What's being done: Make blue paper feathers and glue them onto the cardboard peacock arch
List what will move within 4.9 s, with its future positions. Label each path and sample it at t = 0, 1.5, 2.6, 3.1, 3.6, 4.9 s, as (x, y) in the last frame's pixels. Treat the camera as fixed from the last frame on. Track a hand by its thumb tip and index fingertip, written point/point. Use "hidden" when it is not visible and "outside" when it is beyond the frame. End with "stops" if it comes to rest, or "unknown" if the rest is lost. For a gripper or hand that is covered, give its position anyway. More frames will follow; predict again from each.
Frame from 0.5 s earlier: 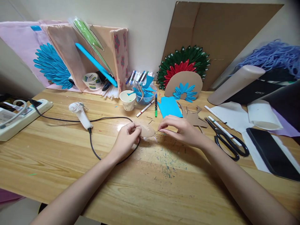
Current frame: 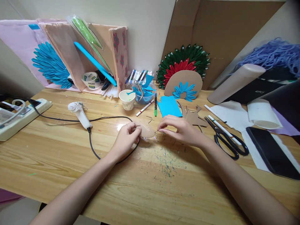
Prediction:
green cardboard peacock body cutout: (146, 131) (144, 118) (141, 119) (140, 119) (141, 118) (143, 120)
tiny thin cardboard strip: hidden hidden hidden (148, 117) (158, 114) (154, 116)
left hand: (143, 128)/(143, 132) (141, 127)/(146, 118) (137, 122)/(136, 118) (139, 126)/(139, 119) (139, 120)/(139, 125) (141, 122)/(141, 131)
right hand: (161, 131)/(159, 131) (169, 114)/(168, 120) (167, 117)/(166, 119) (149, 120)/(151, 122) (159, 114)/(159, 113) (159, 116)/(157, 119)

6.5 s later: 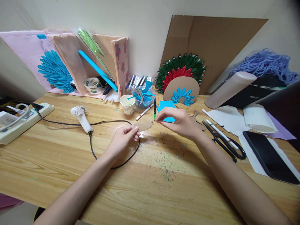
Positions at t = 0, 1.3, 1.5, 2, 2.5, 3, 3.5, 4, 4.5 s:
green cardboard peacock body cutout: (143, 125) (135, 120) stops
tiny thin cardboard strip: (154, 121) (152, 114) (152, 112) (155, 112) (157, 112) (156, 113) (157, 118) (157, 119) (155, 118)
left hand: (142, 127)/(141, 135) (136, 124)/(135, 126) stops
right hand: (159, 121)/(158, 123) (153, 116)/(154, 116) (155, 117)/(153, 113) (158, 111)/(156, 112) (159, 112)/(157, 110) (161, 110)/(162, 113) (159, 114)/(158, 111) (160, 117)/(158, 115) (159, 117)/(157, 118)

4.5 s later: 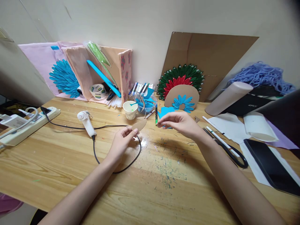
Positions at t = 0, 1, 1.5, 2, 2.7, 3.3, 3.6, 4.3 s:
left hand: (140, 129)/(139, 132) (141, 131)/(140, 134) (143, 132)/(140, 136) (143, 133)/(141, 136) (144, 134)/(141, 137) stops
right hand: (161, 123)/(159, 124) (161, 123)/(159, 124) (159, 122)/(157, 123) (157, 123)/(155, 123) (155, 123)/(155, 123) (155, 123)/(155, 124) (154, 124)/(156, 122) (156, 123)/(157, 123)

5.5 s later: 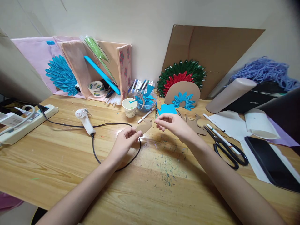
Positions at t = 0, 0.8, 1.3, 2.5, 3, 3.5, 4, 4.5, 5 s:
green cardboard peacock body cutout: (144, 128) (145, 128) (145, 128) (146, 129) (147, 130) (147, 130) (145, 125) (173, 136) (209, 140)
left hand: (143, 132)/(141, 136) (144, 132)/(140, 137) (144, 132)/(140, 137) (145, 133)/(141, 138) (145, 134)/(141, 137) (145, 134)/(141, 137) (140, 130)/(141, 131) (161, 146)/(171, 138) (202, 157)/(214, 149)
right hand: (154, 120)/(156, 124) (154, 122)/(158, 125) (153, 120)/(156, 123) (153, 124)/(155, 124) (153, 124)/(155, 125) (153, 124)/(155, 125) (170, 103)/(167, 110) (174, 142)/(166, 145) (213, 147)/(206, 151)

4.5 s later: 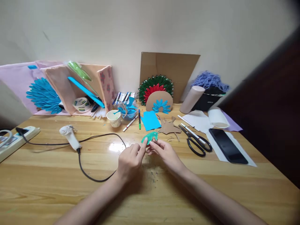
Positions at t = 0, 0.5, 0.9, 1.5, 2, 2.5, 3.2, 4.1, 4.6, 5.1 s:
green cardboard peacock body cutout: (150, 137) (177, 136) (176, 134) (170, 132) (168, 131) (170, 128) (177, 130) (175, 130) stops
black scissors: (195, 140) (195, 140) (195, 140) (192, 139) (193, 137) (198, 138) (193, 145) stops
left hand: (141, 148)/(148, 140) (173, 151)/(180, 143) (178, 131)/(176, 137) (172, 131)/(170, 135) (171, 130)/(170, 134) (173, 126)/(172, 130) (180, 130)/(177, 137) (179, 128)/(175, 136) stops
right hand: (149, 143)/(145, 146) (179, 141)/(176, 146) (184, 139)/(182, 143) (196, 146)/(196, 142) (197, 141)/(190, 143) (213, 136)/(190, 144) (205, 145)/(184, 150) (199, 148)/(185, 151) (200, 147)/(187, 150) (193, 150)/(187, 152)

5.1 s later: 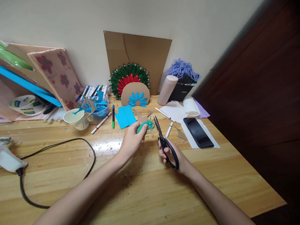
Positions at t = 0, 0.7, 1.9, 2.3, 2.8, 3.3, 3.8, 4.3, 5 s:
right hand: (163, 147)/(160, 149) (177, 146)/(157, 149) (170, 148)/(161, 149) (165, 148)/(160, 151) (179, 145)/(159, 151) (178, 148)/(160, 155) (177, 149)/(161, 155) (175, 149)/(161, 154) (169, 144)/(163, 148)

